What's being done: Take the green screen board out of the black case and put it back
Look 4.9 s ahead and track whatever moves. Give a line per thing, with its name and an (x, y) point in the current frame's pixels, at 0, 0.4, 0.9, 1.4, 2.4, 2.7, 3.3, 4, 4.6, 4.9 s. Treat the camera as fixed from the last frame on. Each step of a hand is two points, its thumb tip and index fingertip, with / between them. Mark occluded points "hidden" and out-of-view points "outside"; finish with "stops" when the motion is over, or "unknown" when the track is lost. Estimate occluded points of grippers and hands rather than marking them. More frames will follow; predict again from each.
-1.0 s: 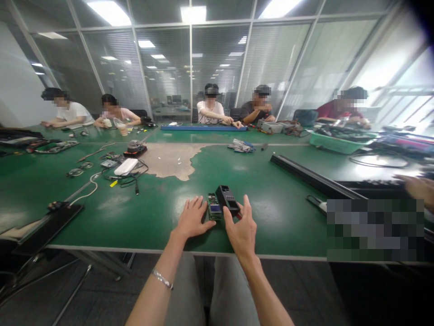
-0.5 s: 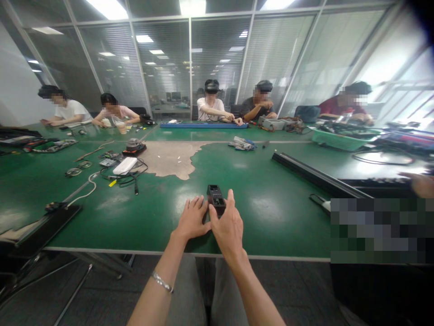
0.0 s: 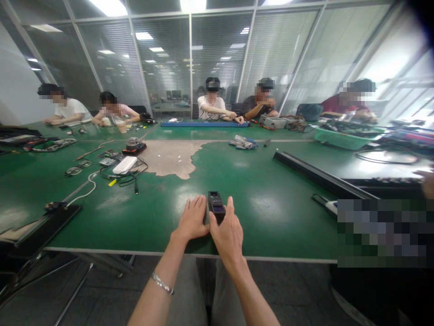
black plastic case: (216, 206) (216, 207) (217, 207) (216, 205) (220, 197) (235, 197) (232, 205) (234, 206) (236, 206) (229, 196)
left hand: (210, 223)/(208, 199) (210, 224)/(209, 201) (212, 223)/(209, 201) (209, 224)/(209, 201) (216, 222)/(210, 200) stops
right hand: (215, 213)/(232, 198) (213, 216)/(231, 201) (214, 217)/(232, 202) (210, 212)/(232, 197) (217, 206)/(236, 192) (231, 205)/(251, 192) (229, 213)/(247, 198) (231, 214)/(249, 199) (235, 211)/(253, 200) (226, 204)/(247, 189)

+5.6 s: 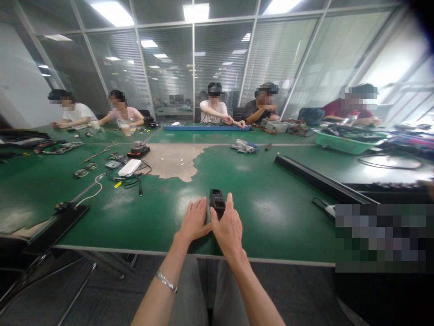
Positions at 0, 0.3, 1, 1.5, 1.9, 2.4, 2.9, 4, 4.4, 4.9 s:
black plastic case: (217, 204) (217, 205) (217, 208) (217, 207) (218, 208) (218, 204) (233, 203) (234, 208) (234, 209) (233, 203)
left hand: (211, 223)/(209, 200) (211, 223)/(207, 197) (211, 224)/(208, 199) (210, 225)/(210, 202) (210, 224)/(210, 204) (213, 224)/(210, 204) (220, 224)/(211, 202) stops
right hand: (214, 208)/(231, 194) (214, 212)/(230, 196) (215, 215)/(230, 201) (210, 212)/(232, 197) (214, 215)/(230, 200) (214, 212)/(230, 198) (231, 210)/(249, 198) (231, 215)/(251, 202) (232, 215)/(249, 202) (232, 210)/(250, 198)

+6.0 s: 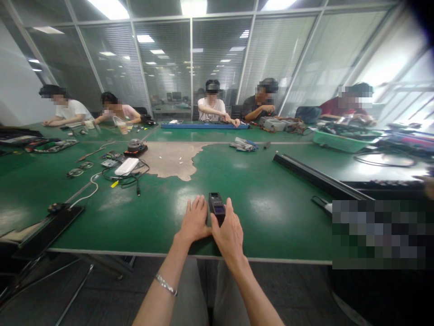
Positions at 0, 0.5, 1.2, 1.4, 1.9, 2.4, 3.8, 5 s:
black plastic case: (217, 207) (218, 207) (218, 207) (218, 207) (218, 205) (239, 206) (222, 200) (217, 209)
right hand: (215, 215)/(230, 199) (213, 215)/(232, 199) (214, 216)/(232, 201) (213, 214)/(233, 200) (215, 209)/(233, 196) (238, 210)/(257, 200) (220, 206)/(238, 191) (215, 216)/(229, 202)

